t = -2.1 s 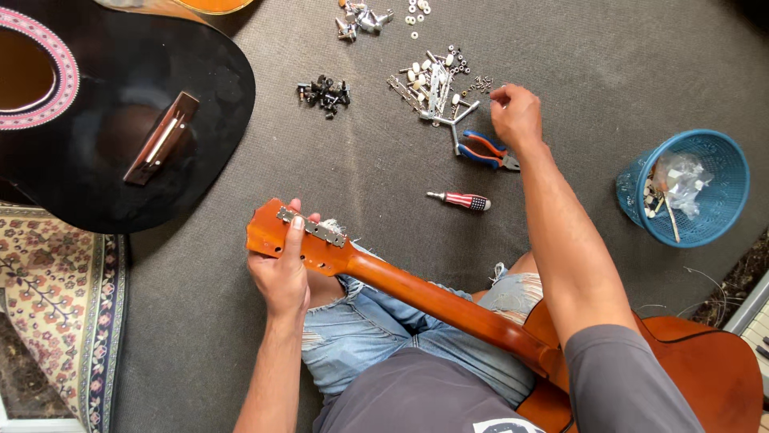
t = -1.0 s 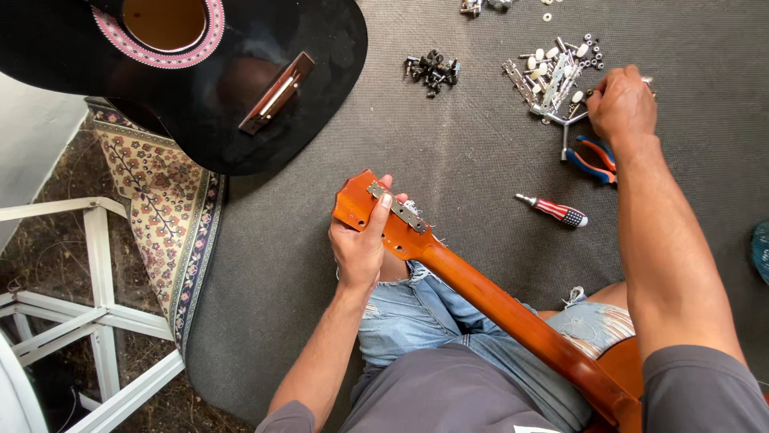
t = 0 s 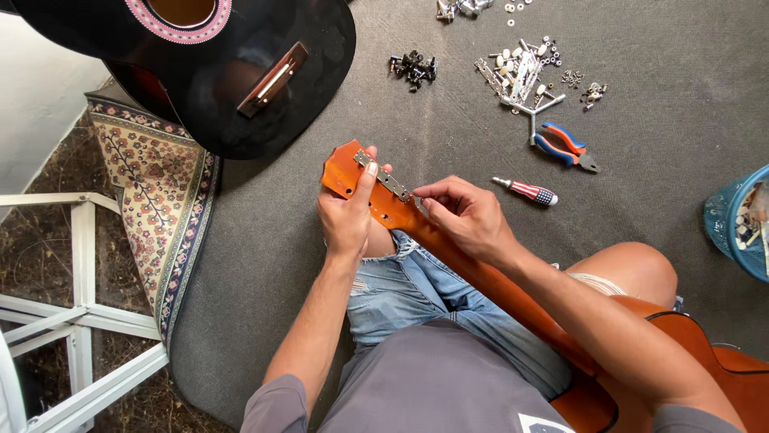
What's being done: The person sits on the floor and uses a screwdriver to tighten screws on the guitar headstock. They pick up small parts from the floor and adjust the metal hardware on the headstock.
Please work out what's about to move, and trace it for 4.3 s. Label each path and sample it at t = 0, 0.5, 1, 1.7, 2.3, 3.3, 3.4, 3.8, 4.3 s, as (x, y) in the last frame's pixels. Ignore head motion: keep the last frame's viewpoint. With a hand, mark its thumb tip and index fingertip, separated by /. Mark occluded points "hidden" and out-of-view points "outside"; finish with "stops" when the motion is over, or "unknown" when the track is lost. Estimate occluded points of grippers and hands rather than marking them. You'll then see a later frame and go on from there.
small metal screw: (411, 195) (411, 202) (405, 207) stops
right hand: (424, 204)/(415, 193) (421, 207)/(419, 198) (410, 212)/(407, 206) stops

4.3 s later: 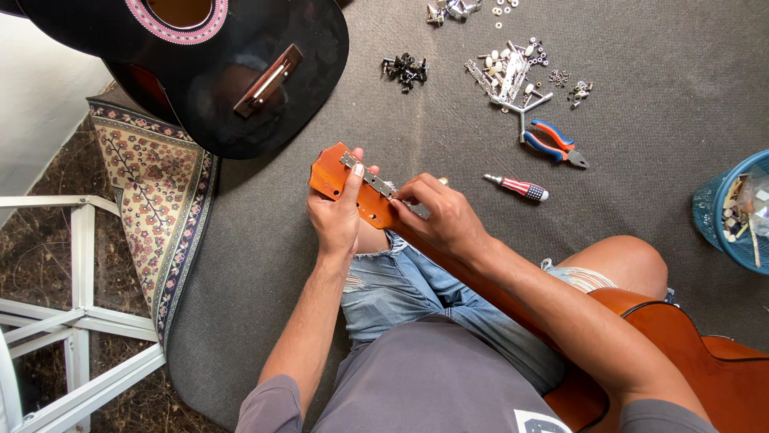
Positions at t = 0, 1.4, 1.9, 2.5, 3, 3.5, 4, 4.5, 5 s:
American flag screwdriver: (520, 188) (510, 155) (450, 194) (431, 203) (427, 201) (426, 203) (417, 213) stops
right hand: (396, 202)/(399, 199) (500, 176)/(505, 156) (448, 201)/(463, 162) (429, 211)/(436, 179) (429, 211)/(431, 176) (430, 211)/(430, 176) (412, 221)/(419, 200) (418, 217)/(422, 193) (419, 215)/(421, 187)

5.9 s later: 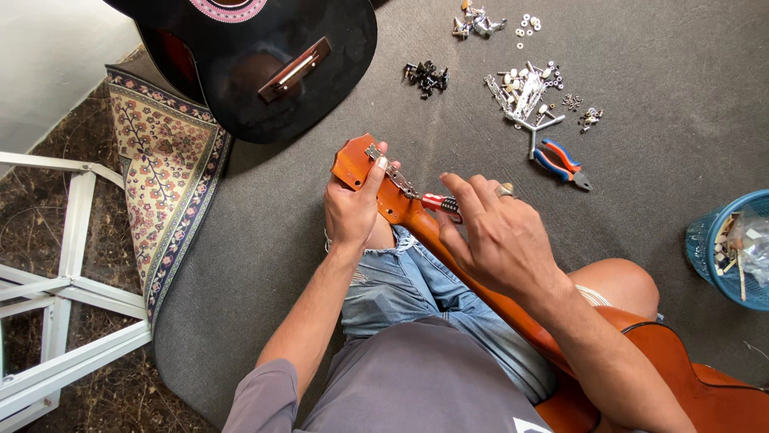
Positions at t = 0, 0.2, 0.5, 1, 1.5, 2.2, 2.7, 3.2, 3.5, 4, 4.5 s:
American flag screwdriver: (441, 203) (439, 205) (438, 205) (440, 202) (441, 202) (440, 199) (444, 201) (447, 204) (451, 205) (451, 207) (455, 211)
right hand: (434, 217)/(441, 181) (438, 213)/(440, 186) (435, 213)/(438, 187) (440, 210)/(445, 181) (443, 209)/(446, 182) (442, 208)/(446, 184) (447, 211)/(447, 189) (450, 217)/(453, 191) (454, 215)/(464, 201) (453, 217)/(461, 204) (456, 216)/(481, 208)

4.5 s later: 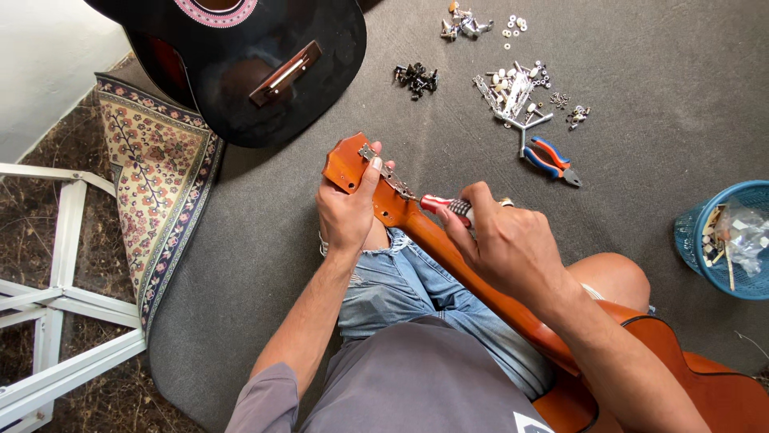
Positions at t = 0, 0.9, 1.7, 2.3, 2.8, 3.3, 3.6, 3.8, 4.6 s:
orange-brown acoustic guitar: (515, 314) (518, 313) (516, 292) (514, 290) (520, 298) (526, 300) (527, 291) (524, 281) (517, 259)
American flag screwdriver: (446, 207) (446, 204) (513, 182) (511, 184) (532, 180) (646, 155) (605, 111) (585, 108) (564, 96)
metal tuning machine plate: (384, 171) (389, 166) (392, 166) (391, 166) (391, 167) (387, 168) (387, 165) (386, 164) (389, 154)
left hand: (377, 163)/(363, 146) (383, 160)/(366, 142) (388, 157)/(367, 138) (384, 158)/(365, 140) (385, 160)/(364, 140) (382, 162)/(362, 143) (382, 158)/(364, 140) (384, 158)/(365, 140) (383, 148)/(367, 132)
right hand: (447, 212)/(472, 203) (450, 226)/(456, 204) (524, 205)/(513, 180) (523, 206)/(510, 181) (542, 201)/(531, 177) (622, 145)/(618, 140) (584, 113)/(588, 112) (571, 114)/(571, 110) (558, 102)/(566, 107)

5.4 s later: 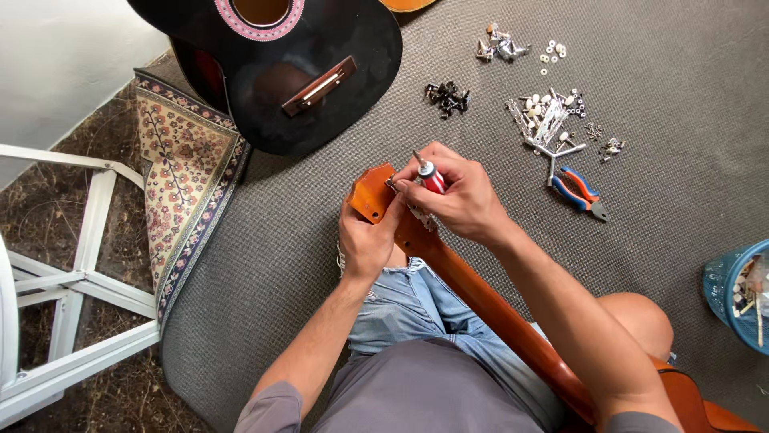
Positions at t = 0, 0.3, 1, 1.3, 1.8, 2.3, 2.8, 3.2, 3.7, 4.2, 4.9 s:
orange-brown acoustic guitar: (517, 333) (515, 340) (515, 344) (516, 343) (516, 346) (506, 342) (502, 345) (503, 344) (497, 343) (494, 339) (489, 340)
American flag screwdriver: (431, 177) (427, 180) (423, 183) (428, 183) (437, 187) (437, 201) (430, 217) (444, 220) (450, 226) (445, 213) (416, 211)
metal tuning machine plate: (413, 207) (414, 212) (413, 212) (415, 211) (415, 208) (405, 210) (395, 208) (404, 220) stops
left hand: (407, 192)/(378, 182) (403, 202)/(369, 198) (399, 205)/(378, 194) (402, 203)/(384, 190) (407, 200)/(388, 184) (401, 205)/(361, 164) (392, 203)/(365, 176) (385, 201)/(360, 178) stops
right hand: (401, 186)/(399, 179) (397, 188)/(397, 184) (395, 191)/(397, 186) (398, 191)/(399, 183) (407, 198)/(406, 183) (410, 207)/(406, 193) (406, 217)/(400, 206) (431, 232)/(429, 197) (435, 235)/(434, 196) (422, 223)/(445, 196) (401, 214)/(411, 196)

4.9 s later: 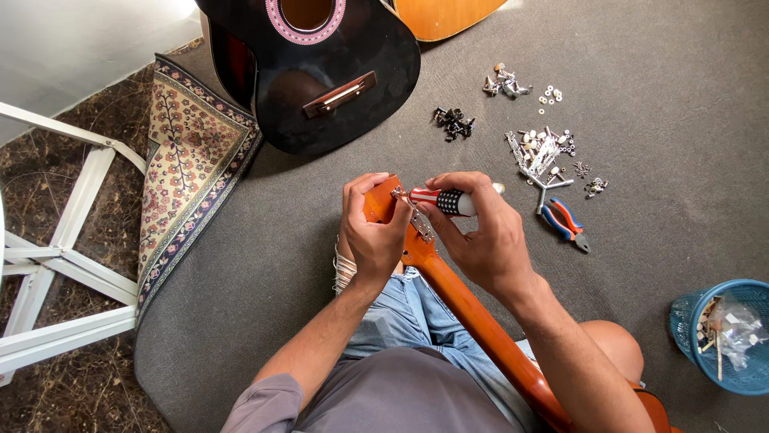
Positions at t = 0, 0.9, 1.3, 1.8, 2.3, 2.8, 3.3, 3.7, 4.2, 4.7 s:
orange-brown acoustic guitar: (488, 333) (489, 337) (488, 338) (490, 339) (490, 346) stops
left hand: (400, 195)/(383, 172) (399, 199)/(379, 175) (402, 199)/(379, 175) (406, 203)/(358, 180) (408, 202)/(366, 185) stops
right hand: (425, 202)/(438, 185) (419, 216)/(412, 196) (422, 215)/(413, 186) (426, 218)/(410, 179) (423, 212)/(430, 184) (417, 210)/(433, 187) (425, 214)/(452, 203) (433, 207)/(447, 196) (433, 217)/(438, 180) (421, 205)/(438, 190)

